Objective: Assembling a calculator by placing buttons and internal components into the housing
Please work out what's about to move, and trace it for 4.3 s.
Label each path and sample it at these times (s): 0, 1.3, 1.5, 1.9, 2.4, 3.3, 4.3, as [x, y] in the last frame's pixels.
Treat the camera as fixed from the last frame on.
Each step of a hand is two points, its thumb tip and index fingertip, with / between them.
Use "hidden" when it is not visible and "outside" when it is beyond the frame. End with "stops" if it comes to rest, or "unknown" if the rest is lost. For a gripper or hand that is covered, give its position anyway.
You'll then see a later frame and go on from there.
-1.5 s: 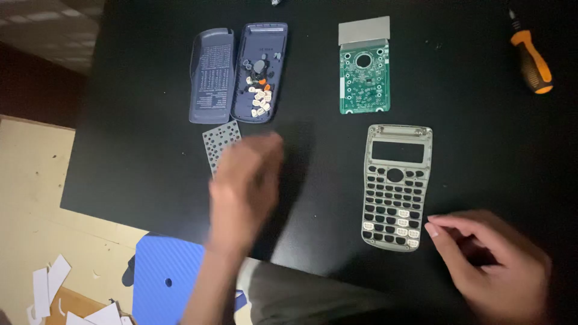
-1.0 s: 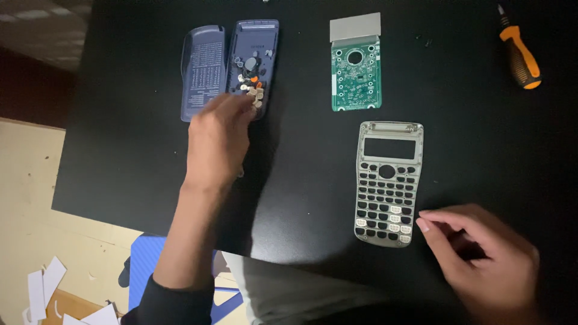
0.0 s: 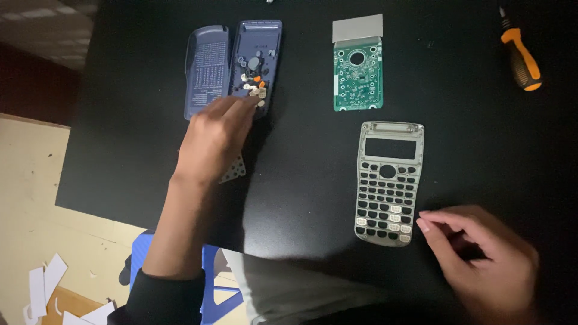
white calculator key: hidden hidden [277, 137] [405, 270] [415, 247] [395, 236] [395, 236]
white calculator key: hidden hidden [284, 147] [394, 256] [359, 228] hidden hidden
left hand: [251, 113]/[255, 98] [241, 102]/[238, 94] [274, 156]/[275, 136] [400, 267]/[398, 250] [358, 230]/[363, 222] [366, 251]/[372, 247] [376, 250]/[385, 237]
right hand: [424, 220]/[421, 216] [425, 218]/[424, 216] [424, 220]/[427, 219] [401, 274]/[405, 258] [419, 256]/[410, 240] [403, 240]/[397, 229] [440, 245]/[434, 226]

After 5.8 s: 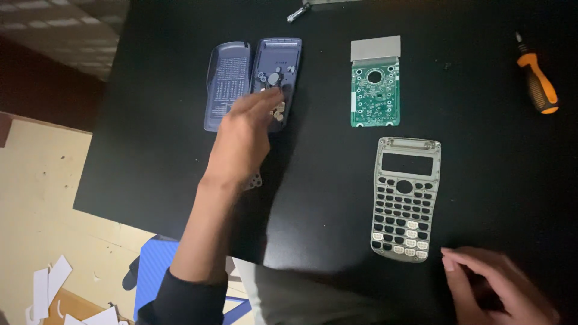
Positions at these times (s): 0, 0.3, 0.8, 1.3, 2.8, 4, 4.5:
white calculator key: hidden hidden hidden hidden [446, 295] [407, 253] [419, 248]
white calculator key: hidden hidden hidden hidden [402, 272] [337, 241] [333, 233]
left hand: [262, 118]/[282, 96] [257, 119]/[283, 105] [265, 114]/[279, 112] [270, 113]/[279, 107] [404, 280]/[405, 265] [333, 245]/[337, 240] [332, 238]/[336, 234]
right hand: [450, 273]/[442, 247] [444, 255]/[440, 245] [447, 256]/[438, 248] [447, 261]/[440, 245] [453, 304]/[436, 282] [404, 257]/[404, 249] [418, 251]/[420, 244]

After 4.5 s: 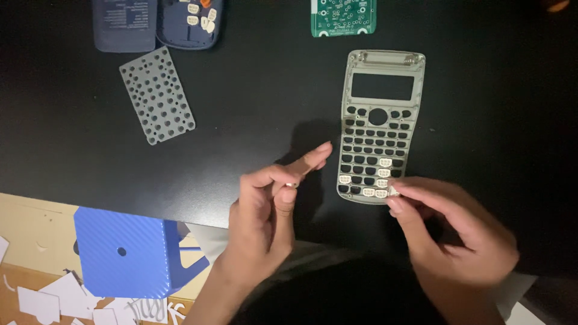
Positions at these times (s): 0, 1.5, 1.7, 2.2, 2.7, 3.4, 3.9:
white calculator key: [393, 191] [396, 201] [387, 204] [381, 208] [380, 208] [380, 208] [406, 203]
white calculator key: [345, 180] hidden hidden hidden [337, 175] [319, 173] [345, 181]
left hand: [289, 192]/[294, 185] [320, 199]/[342, 186] [327, 198]/[340, 189] [316, 177]/[341, 186] [341, 192]/[341, 175] [323, 181]/[323, 167] [343, 185]/[346, 179]
right hand: [392, 195]/[394, 187] [401, 209]/[402, 198] [393, 210]/[393, 205] [388, 212]/[384, 208] [385, 213]/[385, 208] [386, 211]/[385, 209] [418, 207]/[414, 200]

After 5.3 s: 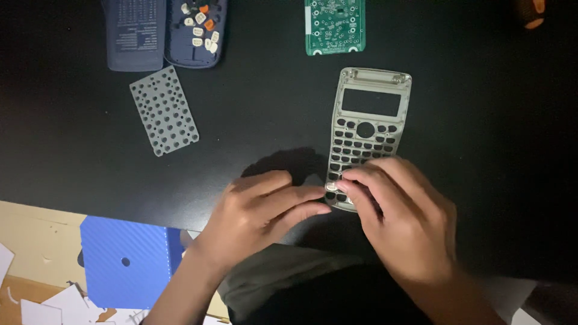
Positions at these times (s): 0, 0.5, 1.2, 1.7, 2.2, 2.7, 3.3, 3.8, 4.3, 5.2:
white calculator key: hidden hidden hidden hidden [200, 45] [331, 187] [469, 169] [479, 166] stops
left hand: [323, 211]/[324, 192] [333, 210]/[331, 187] [186, 61]/[188, 50] [190, 51]/[193, 57] [193, 51]/[200, 63] [320, 188]/[339, 183] [195, 58]/[202, 40] [196, 49]/[203, 44] [197, 53]/[195, 46] [324, 189]/[335, 188]
right hand: [341, 179]/[347, 178] [349, 191]/[344, 178] [429, 180]/[425, 167] [426, 182]/[423, 169] [425, 181]/[422, 171] [325, 188]/[322, 168] [472, 167]/[462, 167] [481, 167]/[469, 167] [482, 167]/[470, 164] [480, 169]/[468, 171]

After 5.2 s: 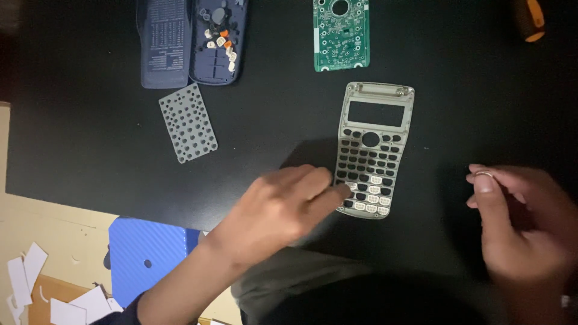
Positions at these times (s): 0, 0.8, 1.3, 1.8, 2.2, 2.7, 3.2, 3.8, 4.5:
white calculator key: [484, 173] [455, 190] [436, 210] [390, 207] [348, 202] stops
white calculator key: hidden hidden hidden hidden hidden [265, 160] [296, 183] [345, 198] [400, 214]
left hand: [330, 192]/[341, 191] [345, 208]/[351, 188] [345, 213]/[351, 191] [285, 162]/[299, 144] [256, 171]/[248, 135] [266, 166]/[258, 123] [301, 193]/[293, 158] [372, 231]/[372, 190] [359, 228]/[298, 146]
right hand: [487, 175]/[475, 177] [458, 212]/[455, 189] [442, 207]/[443, 212] [386, 211]/[389, 202] [354, 204]/[349, 201] [355, 195]/[350, 190] [354, 203]/[347, 203] [381, 239]/[386, 208] [408, 218]/[400, 199]

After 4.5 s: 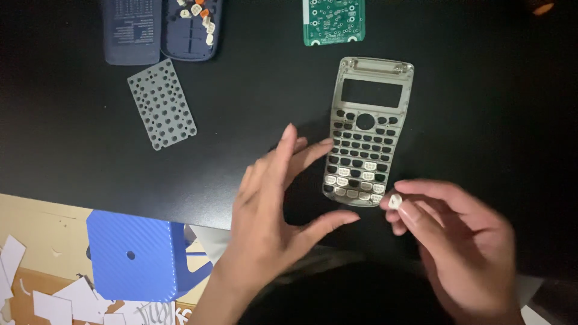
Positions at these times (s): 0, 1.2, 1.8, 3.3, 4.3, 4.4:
white calculator key: [395, 201] hidden [332, 170] stops
white calculator key: hidden hidden [192, 13] hidden [386, 194] [399, 209]
white calculator key: hidden hidden [188, 4] hidden [384, 191] [396, 206]
left hand: [355, 219]/[289, 131] [349, 207]/[328, 166] [256, 132]/[256, 110] [200, 24]/outside [377, 197]/[375, 136] [388, 207]/[384, 157]
right hand: [404, 207]/[396, 186] [386, 171]/[380, 161] [434, 166]/[425, 164] [432, 168]/[428, 164] [380, 213]/[398, 179] [385, 211]/[393, 194]

